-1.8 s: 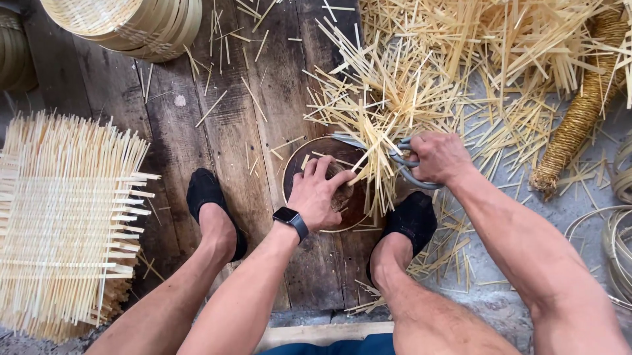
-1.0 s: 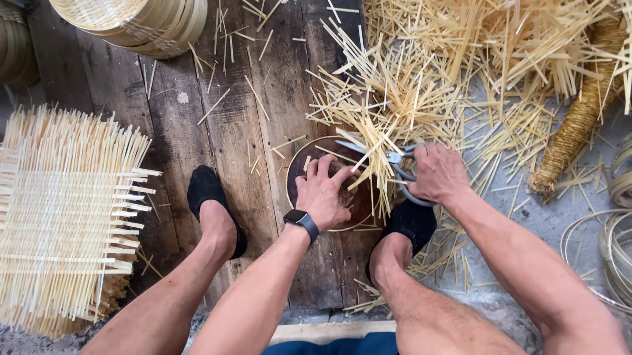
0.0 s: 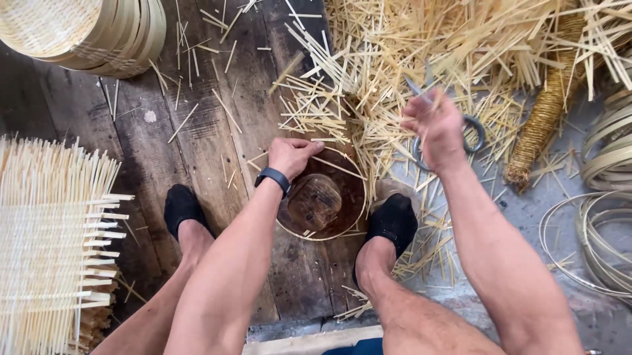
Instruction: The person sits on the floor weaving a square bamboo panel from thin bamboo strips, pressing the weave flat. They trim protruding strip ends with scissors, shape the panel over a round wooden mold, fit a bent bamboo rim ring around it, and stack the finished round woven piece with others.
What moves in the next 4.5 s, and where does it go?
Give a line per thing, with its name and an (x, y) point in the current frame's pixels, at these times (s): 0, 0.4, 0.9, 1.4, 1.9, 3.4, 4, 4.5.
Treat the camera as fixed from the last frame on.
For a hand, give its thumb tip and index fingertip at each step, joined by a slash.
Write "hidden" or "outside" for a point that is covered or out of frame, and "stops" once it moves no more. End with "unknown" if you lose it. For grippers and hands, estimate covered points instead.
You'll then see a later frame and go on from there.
round dark wooden mold: (319, 195) (324, 193) (323, 190) (313, 167) (312, 162) (410, 177) (399, 178) (309, 173)
round woven bamboo tray: (319, 193) (324, 191) (322, 191) (312, 170) (299, 161) (53, 0) outside (44, 23)
left hand: (322, 144)/(311, 145) (330, 142)/(323, 137) (281, 179)/(278, 176) (282, 191)/(290, 189) (281, 195)/(280, 181) (88, 73)/(106, 70) (81, 55)/(89, 47) (273, 169)/(281, 170)
right hand: (406, 108)/(407, 109) (359, 168)/(365, 169) (367, 181)/(369, 180) (358, 184)/(358, 184) (346, 185)/(361, 153) (447, 183)/(429, 162) (435, 184)/(428, 155) (349, 153)/(325, 155)

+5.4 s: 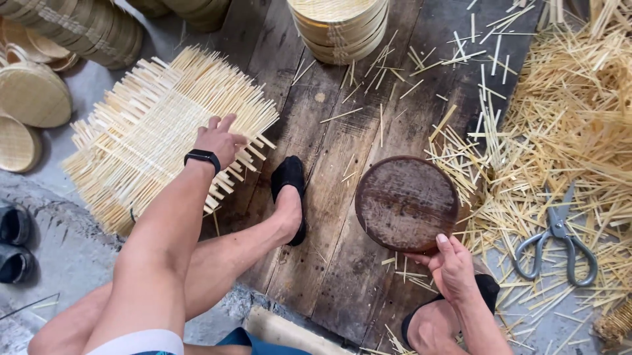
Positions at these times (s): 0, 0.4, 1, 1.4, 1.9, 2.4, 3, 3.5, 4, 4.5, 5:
round dark wooden mold: (407, 204) (395, 196) hidden hidden hidden hidden hidden hidden hidden hidden hidden
woven bamboo panel: (170, 136) (135, 72) (414, 197) (415, 195) (416, 187) stops
thin bamboo rim ring: hidden hidden hidden hidden outside outside (513, 214) (504, 176) (468, 276) (466, 256) (449, 219)
left hand: (238, 149)/(243, 145) (168, 57)/(170, 65) (398, 267)/(404, 230) (384, 216)/(382, 179) (382, 246)/(419, 217) (380, 245)/(413, 210) (431, 140)/(438, 161) (399, 146)/(421, 164) (424, 156)/(435, 211) (411, 160)/(430, 192) (396, 143)/(391, 166)
right hand: (442, 236)/(428, 228) (465, 232)/(454, 220) (465, 236)/(465, 220) (500, 241)/(513, 232) outside outside outside/(628, 230) outside/(595, 199) (441, 215)/(452, 190) (494, 189)/(504, 175) (577, 204)/(539, 225)

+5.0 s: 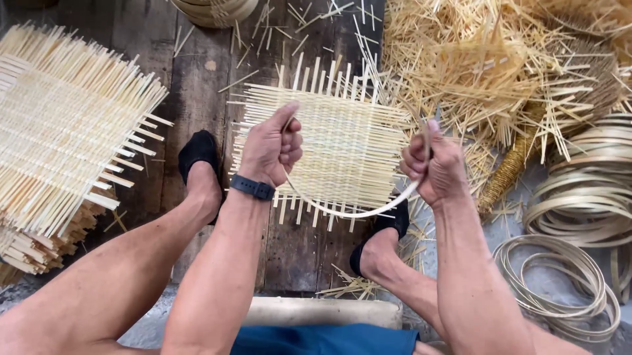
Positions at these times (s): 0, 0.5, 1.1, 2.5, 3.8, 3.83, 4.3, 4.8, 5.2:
woven bamboo panel: (324, 143) (324, 143) (324, 143) (320, 146) (325, 157) (325, 161) (308, 157) (325, 155) (362, 132)
thin bamboo rim ring: (354, 163) (326, 156) (320, 160) (318, 155) (325, 157) (325, 161) (308, 160) (325, 156) hidden
left hand: (289, 103)/(292, 127) (280, 146)/(272, 141) (275, 158)/(269, 147) (277, 157)/(272, 147) (327, 123)/(322, 123) (327, 126)/(324, 119) (366, 220)/(388, 215) (271, 131)/(273, 141) (270, 121)/(288, 121)
right hand: (437, 122)/(418, 146) (368, 158)/(372, 152) (365, 157)/(372, 154) (356, 145)/(368, 145) (351, 124)/(344, 127) (353, 124)/(346, 126) (471, 168)/(475, 164) (346, 167)/(346, 168) (400, 165)/(389, 164)

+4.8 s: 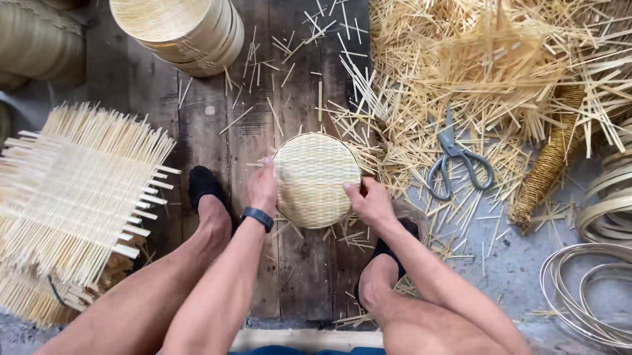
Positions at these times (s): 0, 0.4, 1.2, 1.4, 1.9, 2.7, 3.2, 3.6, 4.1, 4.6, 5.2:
grey metal scissors: (452, 151) (452, 151) (441, 169) (445, 189) (383, 191) (402, 177) (402, 173) (395, 169) (405, 181) (396, 171) (401, 176)
round dark wooden mold: hidden (342, 156) (332, 170) (329, 178) (330, 177) (345, 182) (344, 187) (339, 187) stops
woven bamboo panel: (316, 180) (342, 155) (335, 162) (332, 171) (327, 172) (345, 175) stops
left hand: (271, 159)/(279, 167) (262, 153)/(281, 149) (344, 193)/(331, 147) (342, 205)/(339, 158) (346, 197)/(327, 159) (351, 204)/(352, 157) (334, 213)/(364, 175) (349, 183)/(295, 144) (364, 198)/(325, 163) (365, 198)/(330, 160) (348, 211)/(354, 169)
right hand: (349, 185)/(352, 184) (411, 174)/(399, 175) (439, 198)/(458, 184) (428, 216)/(440, 211) (372, 203)/(375, 214) (404, 188)/(425, 178) (416, 191)/(425, 179) (408, 186)/(417, 166) (409, 194)/(424, 178) (403, 186)/(419, 169) (415, 184)/(423, 176)

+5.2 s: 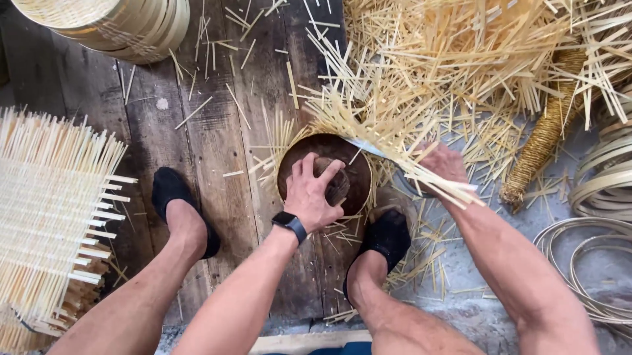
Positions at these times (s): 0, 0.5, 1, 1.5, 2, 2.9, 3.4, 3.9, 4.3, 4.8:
grey metal scissors: (393, 158) (390, 156) (382, 153) (387, 153) (371, 156) (441, 138) stops
round dark wooden mold: (325, 177) (322, 180) (319, 179) (318, 178) (320, 185) (330, 190) (329, 185) (329, 178) (326, 172) (360, 185)
thin bamboo rim ring: hidden hidden hidden hidden hidden (330, 189) (329, 184) (328, 180) (326, 174) (316, 171)
left hand: (337, 206)/(339, 160) (343, 206)/(326, 153) (337, 200)/(316, 149) (334, 203)/(317, 149) (332, 213)/(335, 162) (325, 135)/(317, 138) (286, 165)/(281, 166) (293, 191)/(297, 188) (301, 203)/(292, 183) (282, 166)/(288, 156)
right hand: (409, 165)/(417, 156) (409, 168)/(407, 156) (404, 173)/(403, 153) (400, 168)/(407, 150) (388, 167)/(392, 147) (367, 174)/(371, 171) (367, 188)/(372, 187) (368, 197)/(367, 198) (359, 200)/(360, 197) (370, 206)/(373, 164)

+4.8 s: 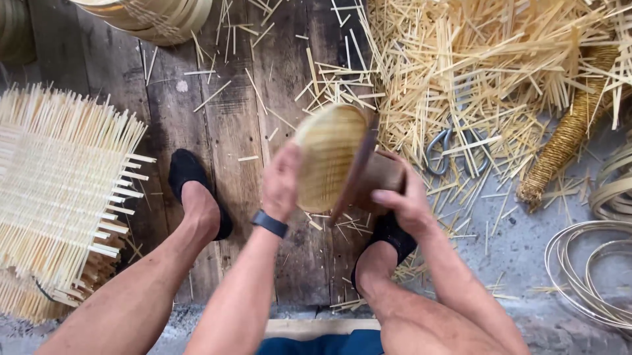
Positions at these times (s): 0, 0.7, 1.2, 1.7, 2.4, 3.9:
round dark wooden mold: (369, 176) (423, 186) (409, 194) (379, 186) (323, 144) hidden
woven bamboo panel: (328, 158) (293, 123) outside outside hidden hidden
thin bamboo rim ring: (328, 158) (293, 123) outside outside hidden hidden
woven bamboo panel: (57, 187) (57, 187) (57, 187) (57, 187) (31, 207) (313, 144)
left hand: (294, 151)/(299, 143) (310, 173)/(316, 156) outside (216, 68)/(214, 63) (132, 191)/(142, 179) (295, 177)/(264, 146)
right hand: (379, 194)/(384, 155) (452, 203)/(436, 181) (437, 210)/(424, 184) (416, 198)/(393, 172) (403, 163)/(406, 157) (375, 160)/(374, 141)

